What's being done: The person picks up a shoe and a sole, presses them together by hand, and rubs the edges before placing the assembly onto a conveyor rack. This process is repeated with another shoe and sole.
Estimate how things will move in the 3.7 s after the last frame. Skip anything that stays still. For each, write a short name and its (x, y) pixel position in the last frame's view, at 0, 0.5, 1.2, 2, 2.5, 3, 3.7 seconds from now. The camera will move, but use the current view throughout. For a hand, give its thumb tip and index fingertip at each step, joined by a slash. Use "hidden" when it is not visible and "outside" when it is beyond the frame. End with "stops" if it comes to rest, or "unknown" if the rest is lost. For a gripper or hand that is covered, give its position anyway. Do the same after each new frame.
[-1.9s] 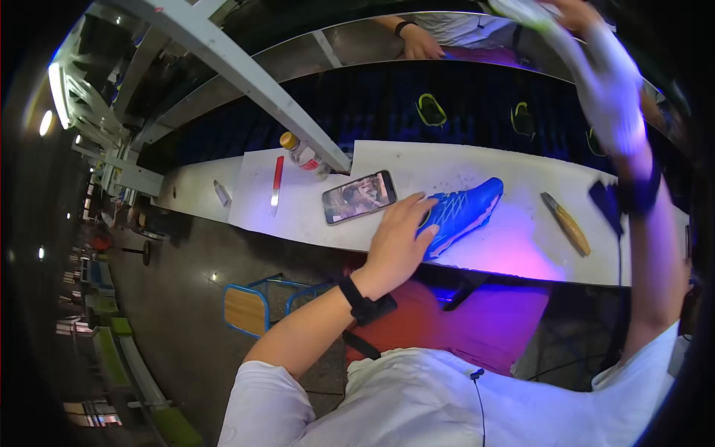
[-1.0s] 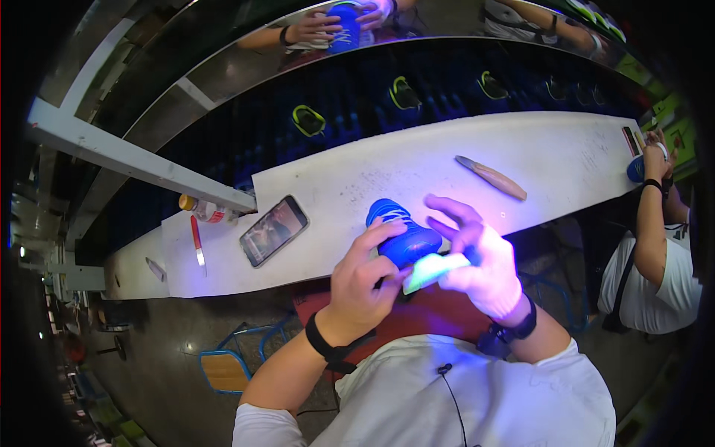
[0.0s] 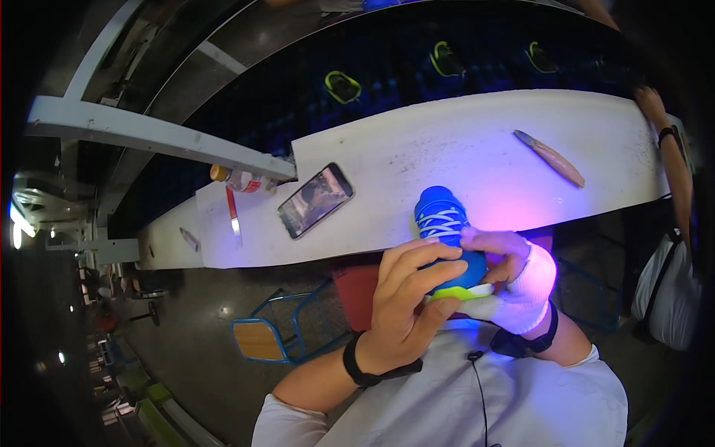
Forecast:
blue sneaker upper: (449, 237) (410, 249) (390, 251) (475, 240) (492, 231) (520, 202) (431, 214)
white and lime sole: (460, 293) (407, 296) (408, 280) (497, 289) (512, 280) (520, 231) (480, 192)
left hand: (459, 302)/(458, 266) (417, 330)/(402, 272) (396, 290)/(359, 243) (492, 287)/(470, 270) (504, 286)/(480, 265) (494, 240)/(493, 196) (451, 254)/(420, 196)
right hand: (452, 308)/(485, 289) (433, 285)/(437, 267) (408, 274)/(421, 263) (475, 325)/(493, 263) (501, 299)/(525, 262) (566, 214)/(553, 206) (503, 146)/(479, 157)

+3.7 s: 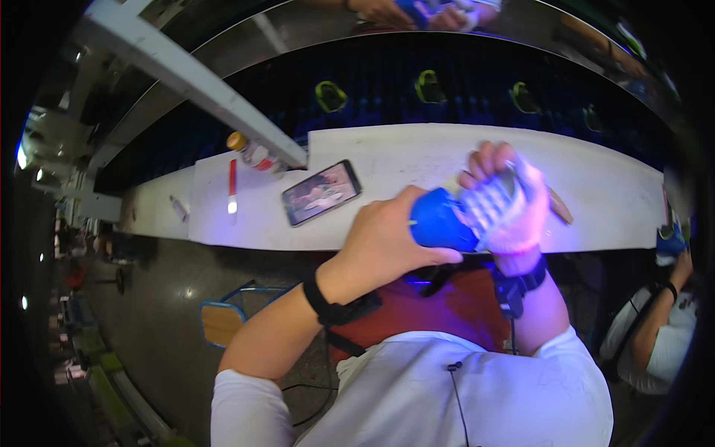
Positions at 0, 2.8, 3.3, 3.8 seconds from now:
left hand: (454, 261)/(433, 204) (336, 318)/(329, 303) (331, 321)/(324, 307) (332, 318)/(321, 299)

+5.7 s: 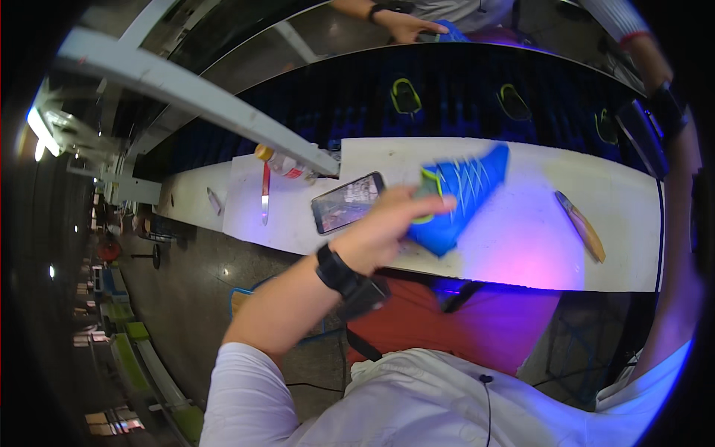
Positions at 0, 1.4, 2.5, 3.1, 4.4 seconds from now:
blue sneaker upper: (460, 198) (486, 279) (449, 282) (401, 280) (469, 285)
white and lime sole: hidden (488, 321) (426, 327) (392, 315) (488, 337)
left hand: (456, 195)/(457, 192) (466, 309)/(466, 295) (397, 313)/(403, 297) (386, 324)/(383, 272) (486, 337)/(467, 319)
right hand: outside (489, 335)/(512, 312) (440, 317)/(454, 304) (418, 302)/(435, 293) (458, 361)/(491, 313)

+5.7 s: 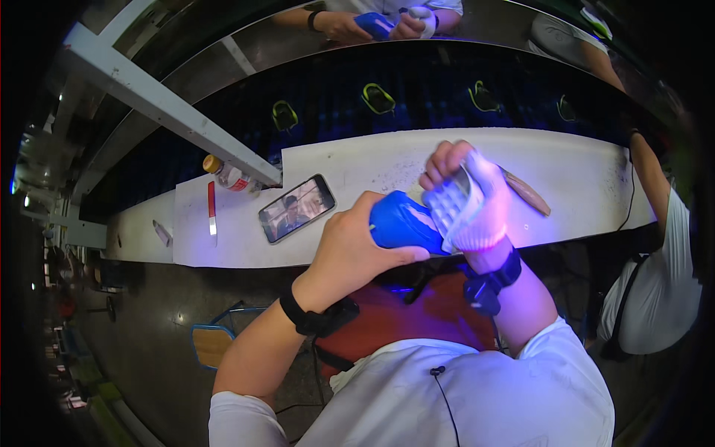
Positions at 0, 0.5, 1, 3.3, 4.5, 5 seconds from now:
blue sneaker upper: (402, 222) (455, 211) (444, 232) hidden hidden hidden
white and lime sole: (451, 206) (469, 200) (449, 272) hidden hidden hidden
blue sneaker upper: (285, 115) (285, 115) (285, 115) (335, 126) (408, 210) (410, 200)
white and lime sole: hidden hidden hidden hidden outside (491, 234)
left hand: (427, 262)/(398, 207) (473, 246)/(428, 200) (448, 296)/(452, 235) (335, 104)/(336, 107) (411, 244)/(403, 212) (444, 206)/(423, 194)
right hand: (463, 163)/(445, 174) (474, 177)/(446, 177) (462, 293)/(470, 219) outside outside (531, 224)/(529, 224)

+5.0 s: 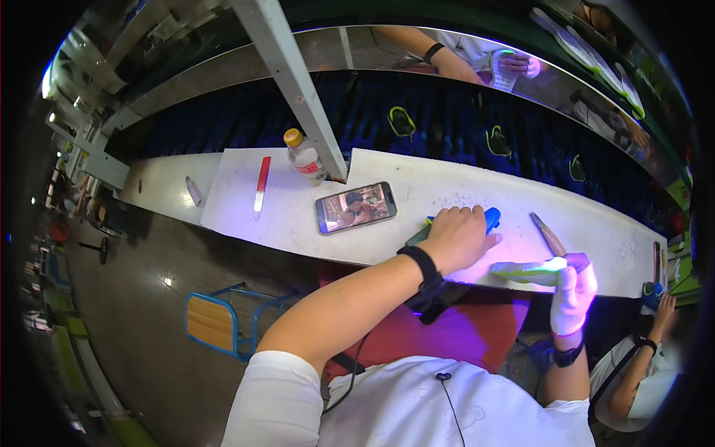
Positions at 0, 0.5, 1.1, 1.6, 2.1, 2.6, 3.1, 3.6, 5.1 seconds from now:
blue sneaker upper: (464, 226) (492, 254) (481, 269) (476, 280) (452, 275) (421, 278) (400, 277) (489, 270) (476, 271)
white and lime sole: (527, 270) (535, 289) (487, 308) (479, 322) (453, 319) (413, 316) (405, 305) (508, 304) (508, 271)
left hand: (490, 238)/(473, 224) (492, 281)/(497, 250) (479, 326)/(459, 302) (468, 333)/(453, 307) (434, 302)/(441, 298) (422, 332)/(415, 294) (404, 315)/(379, 260) (475, 315)/(500, 275) (487, 295)/(506, 236)
right hand: (562, 268)/(559, 268) (550, 306)/(549, 289) (485, 318)/(504, 301) (476, 328)/(498, 315) (442, 321)/(469, 304) (431, 314)/(446, 298) (414, 300)/(422, 293) (497, 343)/(522, 279) (531, 264)/(521, 253)

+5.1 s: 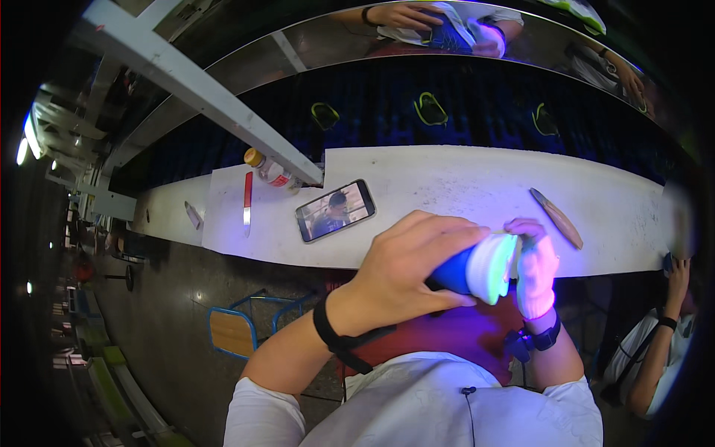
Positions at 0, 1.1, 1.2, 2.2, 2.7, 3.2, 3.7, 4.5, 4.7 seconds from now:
blue sneaker upper: (454, 272) (518, 258) (522, 265) outside hidden hidden hidden hidden hidden
white and lime sole: (493, 267) (530, 238) (535, 247) (537, 31) hidden hidden hidden hidden hidden
blue sneaker upper: (324, 115) (324, 115) (324, 115) (324, 115) (324, 115) (301, 109) (288, 107) (455, 222) (456, 223)
white and lime sole: hidden hidden hidden hidden hidden hidden hidden (581, 164) (533, 259)
left hand: (465, 299)/(480, 231) (510, 287)/(490, 229) (511, 293)/(496, 237) (370, 304)/(340, 240) (387, 212)/(368, 169) (295, 114)/(288, 117) (312, 120)/(307, 106) (460, 239)/(454, 214) (467, 238)/(454, 218)
right hand: (522, 256)/(513, 240) (544, 231)/(515, 206) (551, 243)/(516, 208) unknown

